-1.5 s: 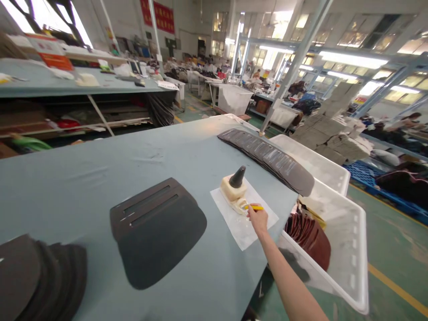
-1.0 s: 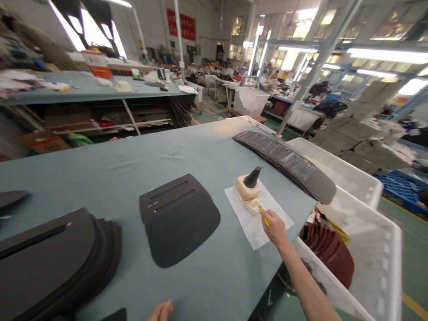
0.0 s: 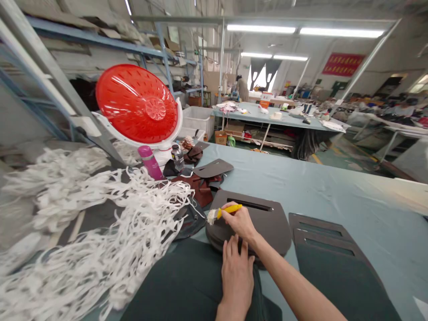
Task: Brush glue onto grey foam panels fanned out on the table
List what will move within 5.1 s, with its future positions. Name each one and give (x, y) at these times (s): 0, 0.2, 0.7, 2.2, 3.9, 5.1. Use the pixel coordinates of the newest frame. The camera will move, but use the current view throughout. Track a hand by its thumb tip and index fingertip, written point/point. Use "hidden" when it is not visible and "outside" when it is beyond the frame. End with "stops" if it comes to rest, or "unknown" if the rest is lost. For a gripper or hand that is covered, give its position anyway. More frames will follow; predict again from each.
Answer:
yellow-handled glue brush: (224, 212) (230, 189) (306, 218) (248, 200) outside (414, 295)
grey slotted foam panel: (257, 221) (257, 221) (257, 221) (257, 221) (342, 297) (347, 293)
left hand: (246, 257)/(246, 240) (244, 254)/(245, 238) (248, 250)/(248, 237) (236, 230)/(235, 219) (330, 269)/(319, 259) (311, 274)/(302, 269)
right hand: (225, 209)/(223, 207) (231, 187)/(230, 187) (309, 218)/(304, 222) (251, 200)/(249, 200) (421, 304)/(427, 309) (392, 292)/(392, 290)

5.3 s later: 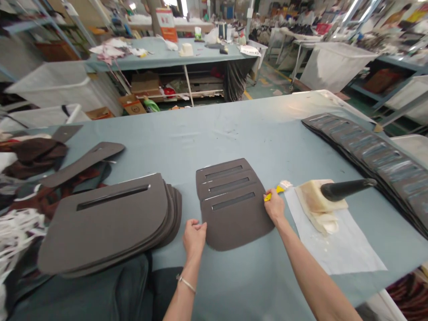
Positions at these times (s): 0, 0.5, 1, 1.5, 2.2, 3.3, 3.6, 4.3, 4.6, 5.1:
yellow-handled glue brush: (277, 191) (276, 191) (277, 189) (277, 189) (276, 188) (200, 276) (239, 250) (282, 205) (285, 205) (158, 204)
grey slotted foam panel: (237, 218) (235, 219) (237, 216) (236, 216) (234, 218) (234, 202) stops
dark green fabric piece: (84, 294) (84, 294) (84, 294) (84, 294) (84, 294) outside (191, 301) (243, 238) (243, 237) (223, 244)
left hand: (204, 223)/(198, 223) (205, 223)/(199, 222) (204, 221)/(200, 219) (204, 221)/(199, 220) (206, 220)/(201, 219) (172, 297)/(177, 296) (193, 290)/(195, 269) (225, 251)/(223, 235) (223, 250)/(222, 233) (110, 261)/(101, 245)
right hand: (266, 196)/(267, 194) (266, 197)/(266, 194) (266, 195)/(267, 193) (267, 196)/(267, 194) (266, 196)/(266, 193) (185, 318)/(189, 306) (227, 269)/(233, 269) (271, 215)/(270, 213) (270, 212)/(273, 209) (144, 211)/(158, 198)

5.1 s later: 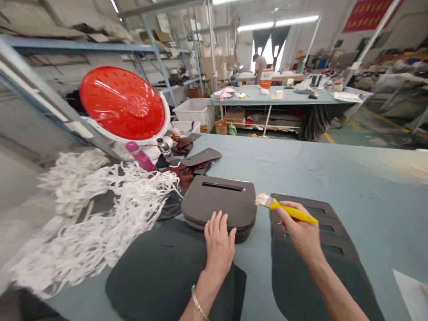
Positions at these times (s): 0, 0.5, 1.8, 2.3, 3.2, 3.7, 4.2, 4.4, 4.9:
yellow-handled glue brush: (284, 209) (193, 175) (200, 224) (195, 186) (259, 192) (259, 200) (300, 228) (362, 281) (413, 314)
grey slotted foam panel: (219, 201) (219, 201) (219, 201) (219, 201) (219, 201) (211, 201) (247, 249) (275, 270) (319, 297)
left hand: (231, 230)/(227, 216) (206, 226)/(209, 215) (180, 203)/(186, 198) (192, 209)/(195, 202) (199, 205)/(200, 202) (242, 194)/(241, 196) (240, 227)/(245, 214) (258, 243)/(258, 235) (284, 273)/(273, 267)
right hand: (280, 208)/(279, 204) (189, 175)/(190, 176) (199, 225)/(198, 224) (196, 187)/(196, 186) (254, 192)/(255, 190) (251, 201)/(249, 199) (295, 223)/(293, 224) (342, 269)/(349, 274) (390, 307)/(390, 305)

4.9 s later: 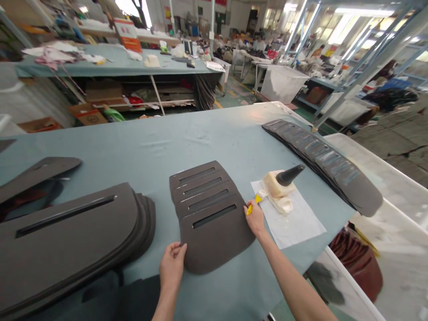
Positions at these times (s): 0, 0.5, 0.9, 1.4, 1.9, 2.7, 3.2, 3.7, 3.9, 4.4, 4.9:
yellow-handled glue brush: (254, 203) (254, 200) (253, 198) (252, 198) (251, 197) (250, 196) (251, 196) (241, 211) (197, 246) (227, 228) (257, 211)
grey slotted foam panel: (217, 235) (221, 230) (220, 229) (219, 233) (219, 231) (220, 230) (218, 231) (214, 215) stops
dark green fabric piece: outside outside outside outside outside outside outside outside outside (208, 276) (229, 247)
left hand: (186, 244)/(180, 245) (184, 243)/(180, 242) (184, 244)/(181, 242) (185, 243)/(180, 241) (185, 243)/(181, 240) (185, 244)/(181, 239) (186, 243)/(181, 239) outside outside (181, 298)/(172, 286) (215, 278)/(213, 259)
right hand: (247, 208)/(247, 207) (244, 206)/(246, 205) (244, 205)/(245, 204) (245, 206)/(244, 205) (244, 206)/(244, 204) (243, 205)/(244, 203) (244, 205)/(244, 202) (228, 221)/(232, 221) (185, 274)/(190, 262) (219, 245)/(221, 242) (254, 226)/(248, 219)

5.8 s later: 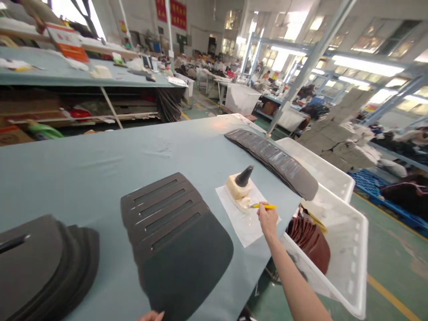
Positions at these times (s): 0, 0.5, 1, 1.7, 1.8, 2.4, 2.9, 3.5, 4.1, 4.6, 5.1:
yellow-handled glue brush: (262, 206) (262, 212) (222, 222) outside outside outside hidden hidden outside outside (14, 241)
right hand: (261, 205)/(258, 205) (262, 210)/(259, 210) (216, 223)/(219, 220) unknown

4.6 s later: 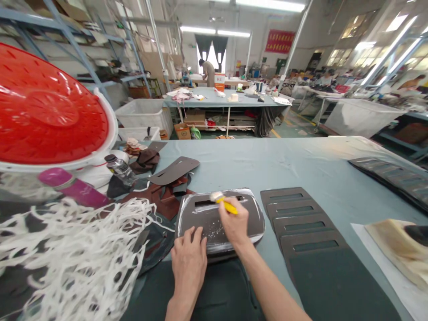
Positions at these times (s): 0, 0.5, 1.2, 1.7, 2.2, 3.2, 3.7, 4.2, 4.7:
yellow-handled glue brush: (224, 203) (274, 204) (289, 219) (374, 257) (380, 261) (387, 267) (388, 265) (384, 263) (382, 263)
grey slotted foam panel: (219, 220) (219, 220) (221, 226) (309, 288) outside (341, 298) stops
left hand: (202, 240)/(202, 229) (215, 229)/(213, 225) (262, 211)/(258, 212) (331, 285)/(309, 256) (364, 318)/(343, 290) (322, 305)/(307, 294) (319, 304)/(305, 294) stops
right hand: (227, 205)/(225, 204) (271, 206)/(268, 201) (281, 224)/(274, 221) (366, 256)/(360, 252) unknown

